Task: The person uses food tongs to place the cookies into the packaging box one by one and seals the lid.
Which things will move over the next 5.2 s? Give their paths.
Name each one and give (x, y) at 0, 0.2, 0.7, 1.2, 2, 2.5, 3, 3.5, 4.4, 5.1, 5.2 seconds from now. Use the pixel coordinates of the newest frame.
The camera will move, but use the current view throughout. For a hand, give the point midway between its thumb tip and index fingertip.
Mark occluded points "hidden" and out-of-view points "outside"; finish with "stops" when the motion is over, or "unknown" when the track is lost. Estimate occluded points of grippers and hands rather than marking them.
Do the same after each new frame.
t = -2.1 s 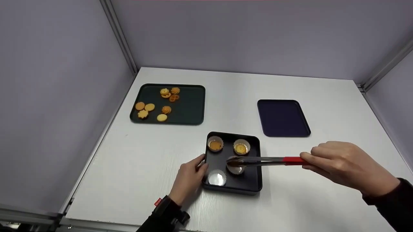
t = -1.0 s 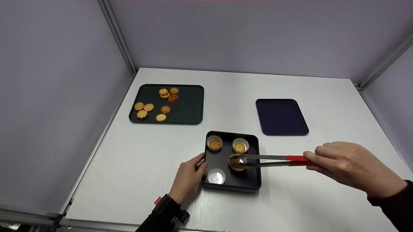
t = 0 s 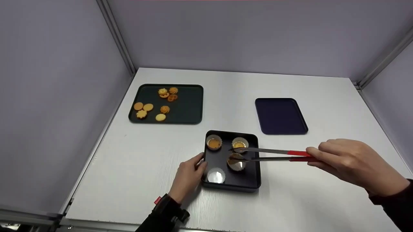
metal tongs with red handles: (283, 155) (278, 147) (264, 115) (241, 103) (215, 103) (205, 104) (198, 102) (199, 103) (223, 108) (251, 119) (254, 123)
pretzel-shaped cookie: (172, 98) (172, 98) (172, 98) (172, 98) (172, 98) (172, 98) (172, 98) (175, 99) (186, 100) (204, 104) (206, 107)
right hand: (310, 157) (306, 150) (284, 125) (258, 112) (228, 110) (219, 110) (211, 110) (211, 110) (239, 115) (269, 130) (276, 133)

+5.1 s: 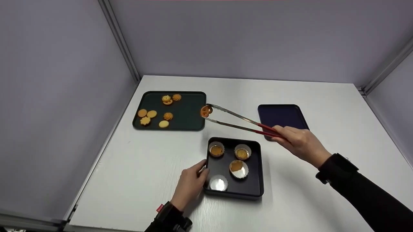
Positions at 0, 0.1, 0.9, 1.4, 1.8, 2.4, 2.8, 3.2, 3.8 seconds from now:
metal tongs with red handles: (252, 126) (256, 130) (276, 164) (277, 174) (274, 178) (271, 177) (269, 176) (271, 174) (305, 144)
pretzel-shaped cookie: (206, 111) (208, 115) (215, 157) (218, 174) (219, 180) (217, 180) (217, 179) (217, 182) (217, 182)
right hand: (271, 137) (277, 141) (304, 171) (306, 179) (303, 183) (299, 181) (297, 180) (299, 178) (332, 151)

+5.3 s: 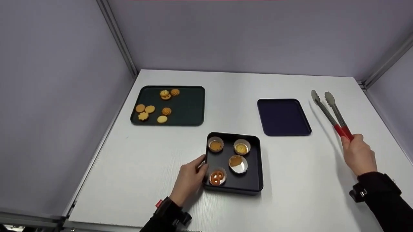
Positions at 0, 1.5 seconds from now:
right hand: (348, 140) (338, 138)

